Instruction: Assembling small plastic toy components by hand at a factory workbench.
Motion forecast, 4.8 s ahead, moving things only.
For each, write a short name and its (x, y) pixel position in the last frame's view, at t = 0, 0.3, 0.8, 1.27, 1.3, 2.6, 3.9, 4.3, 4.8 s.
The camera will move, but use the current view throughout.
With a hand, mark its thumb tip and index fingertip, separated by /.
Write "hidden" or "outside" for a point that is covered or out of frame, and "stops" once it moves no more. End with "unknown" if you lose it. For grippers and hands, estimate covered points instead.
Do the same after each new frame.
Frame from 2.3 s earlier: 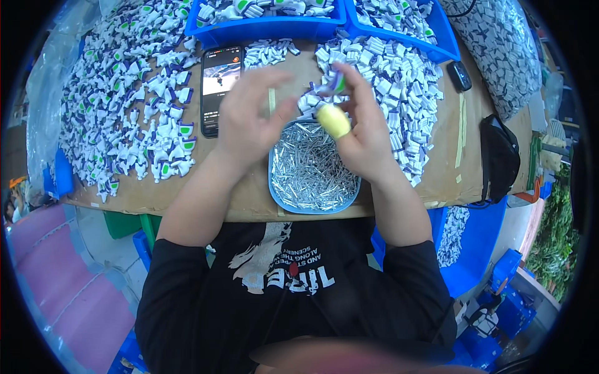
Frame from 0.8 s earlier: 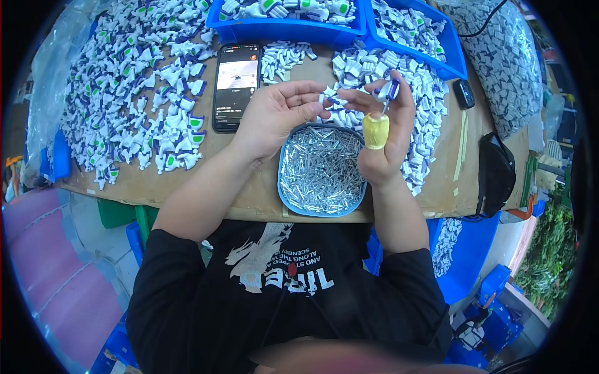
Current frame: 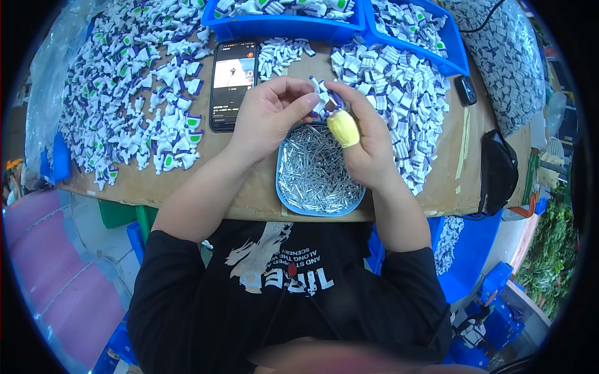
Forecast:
white and purple toy wing with green patch: (334, 101) (326, 100) (329, 102) hidden hidden (327, 111) (339, 140) (341, 135) (334, 133)
white ribbed toy flap with purple edge: hidden hidden hidden (314, 98) (317, 98) hidden (323, 141) (327, 137) (321, 132)
left hand: (313, 98)/(316, 90) (317, 106)/(318, 99) (318, 112)/(320, 99) (312, 105)/(318, 87) (311, 104)/(317, 87) (307, 110)/(321, 102) (317, 122)/(336, 143) (319, 115)/(330, 138) (321, 120)/(314, 134)
right hand: (339, 121)/(332, 84) (332, 126)/(326, 90) (335, 126)/(325, 91) (342, 126)/(327, 98) (341, 127)/(324, 102) (330, 125)/(332, 95) (325, 173)/(328, 125) (319, 171)/(327, 119) (310, 145)/(327, 118)

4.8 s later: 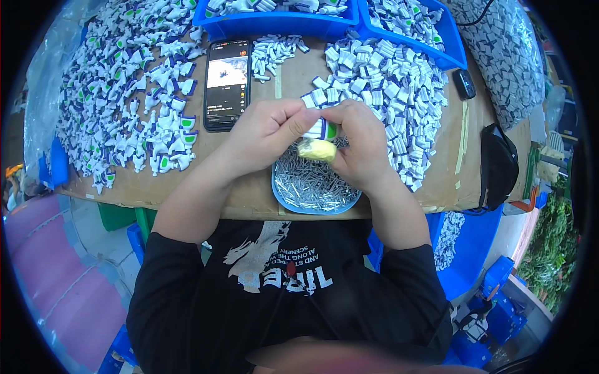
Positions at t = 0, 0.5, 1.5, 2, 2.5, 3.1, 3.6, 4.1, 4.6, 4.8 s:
white and purple toy wing with green patch: (329, 130) (421, 28) hidden hidden hidden hidden hidden hidden hidden hidden
white and purple toy wing with green patch: hidden hidden (178, 61) (312, 98) (315, 91) (321, 103) (315, 101) (312, 96) stops
left hand: (315, 117)/(309, 131) (187, 55)/(175, 47) (183, 67)/(176, 57) (308, 112)/(305, 84) (309, 106)/(309, 91) (312, 114)/(314, 102) (308, 117)/(313, 106) (304, 115)/(307, 105) stops
right hand: (305, 143)/(321, 115) (451, 96)/(442, 55) (324, 171)/(303, 164) (327, 141)/(334, 133) (329, 125)/(333, 117) (324, 124)/(325, 108) (322, 124)/(323, 109) (318, 123)/(319, 108) (317, 123)/(319, 102) (320, 123)/(315, 84)

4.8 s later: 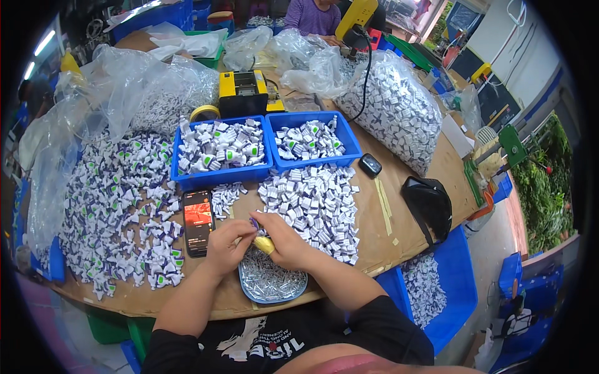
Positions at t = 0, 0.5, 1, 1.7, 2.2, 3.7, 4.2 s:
white and purple toy wing with green patch: (256, 223) hidden hidden (295, 186) (289, 192) (261, 222) (264, 220)
small white plastic connector: hidden hidden hidden (263, 225) (276, 243) (254, 223) (266, 212)
left hand: (252, 235)/(253, 230) (231, 222)/(228, 217) (230, 219)/(226, 216) (260, 230)/(263, 220) (272, 246)/(271, 239) (255, 230)/(252, 222) (250, 226)/(249, 212)
right hand: (265, 241)/(254, 216) (294, 209)/(294, 184) (295, 206)/(291, 180) (299, 203)/(296, 179) (297, 201)/(287, 184) (265, 236)/(255, 218) (264, 230)/(262, 210)

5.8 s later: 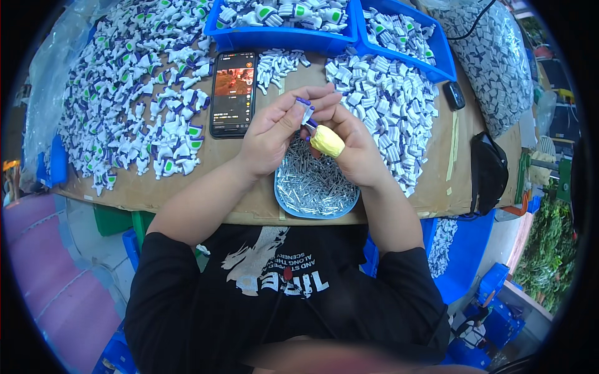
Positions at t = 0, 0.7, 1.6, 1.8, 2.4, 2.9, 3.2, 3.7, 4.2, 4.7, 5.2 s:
white and purple toy wing with green patch: (311, 125) (314, 120) (318, 135) (326, 110) (332, 106) (302, 122) (322, 107) (326, 132) (324, 130) (405, 60) hidden
white ribbed toy flap with purple edge: (305, 108) (299, 103) (313, 119) (321, 103) (312, 98) (307, 103) (304, 106) (315, 129) (314, 128) hidden hidden
left hand: (301, 104)/(322, 91) (297, 101)/(317, 82) (316, 123)/(321, 86) (305, 114)/(309, 82) (304, 105)/(309, 84) (298, 101)/(295, 111) (294, 90)/(303, 105) (313, 121)/(316, 130) (312, 119)/(314, 127) (202, 64)/(198, 53) (204, 73)/(201, 62)
right hand: (313, 139)/(305, 118) (312, 137)/(313, 113) (324, 147)/(303, 113) (321, 133)/(321, 92) (323, 126)/(329, 95) (313, 136)/(311, 115) (323, 126)/(328, 99) (314, 145)/(322, 124) (311, 137)/(320, 122) (450, 104)/(403, 64) (316, 190)/(297, 171)

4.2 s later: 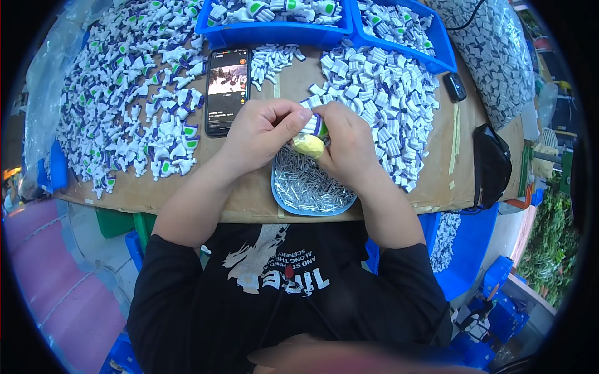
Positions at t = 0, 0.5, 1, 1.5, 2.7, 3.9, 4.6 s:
white and purple toy wing with green patch: (320, 126) (402, 51) hidden hidden hidden hidden hidden
white and purple toy wing with green patch: hidden hidden hidden (281, 89) (316, 99) (387, 86) (394, 88)
left hand: (307, 115)/(310, 123) (195, 64)/(190, 52) (199, 72)/(195, 62) (274, 80)/(272, 76) (307, 117)/(307, 100) (265, 92)/(266, 82) (302, 111)/(302, 100)
right hand: (307, 134)/(316, 118) (451, 95)/(401, 56) (314, 187)/(294, 169) (319, 182)/(300, 177) (324, 138)/(322, 124) (381, 115)/(390, 77) (378, 116)/(396, 76)

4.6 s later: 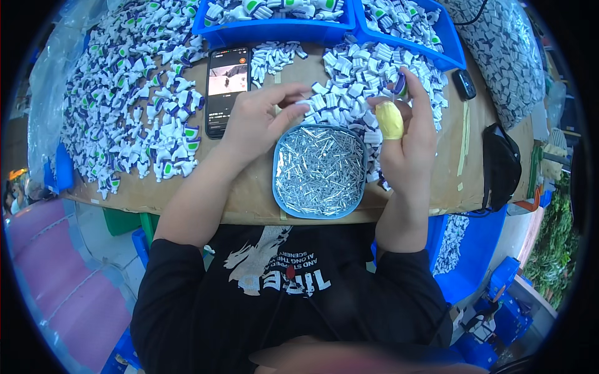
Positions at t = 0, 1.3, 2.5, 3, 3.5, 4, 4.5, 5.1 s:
white and purple toy wing with green patch: (400, 86) (327, 105) (327, 108) (328, 108) (322, 113) (321, 120) (320, 121) (330, 113)
white ribbed toy flap with purple edge: hidden hidden (305, 101) (299, 103) (306, 104) (308, 114) (310, 122) (314, 112)
small white plastic connector: (304, 102) (310, 105) (315, 108) (312, 110) (313, 112) hidden hidden hidden
left hand: (303, 111)/(303, 100) (312, 116)/(314, 97) (294, 94)/(306, 108) (290, 94)/(305, 107) (304, 105)/(312, 101) (298, 101)/(313, 115) (309, 116)/(311, 121) (306, 108)/(313, 110)
right hand: (383, 116)/(402, 74) (329, 122)/(321, 92) (325, 126)/(322, 100) (325, 127)/(321, 96) (322, 128)/(318, 102) (319, 130)/(318, 111) (315, 138)/(308, 99) (316, 134)/(323, 100)

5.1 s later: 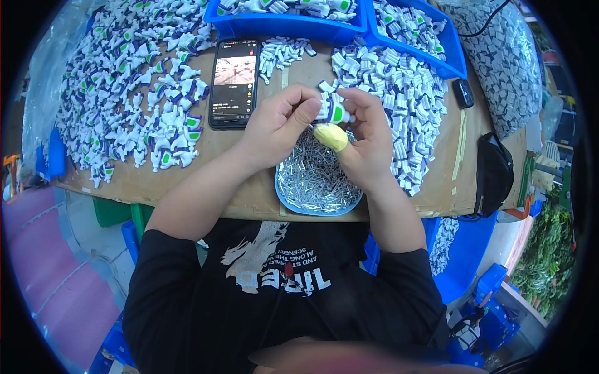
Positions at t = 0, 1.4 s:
white and purple toy wing with green patch: (338, 111) (335, 135)
white ribbed toy flap with purple edge: (323, 109) (324, 130)
left hand: (316, 105)/(321, 107) (322, 115)/(330, 128)
right hand: (323, 131)/(332, 98) (316, 141)/(331, 117)

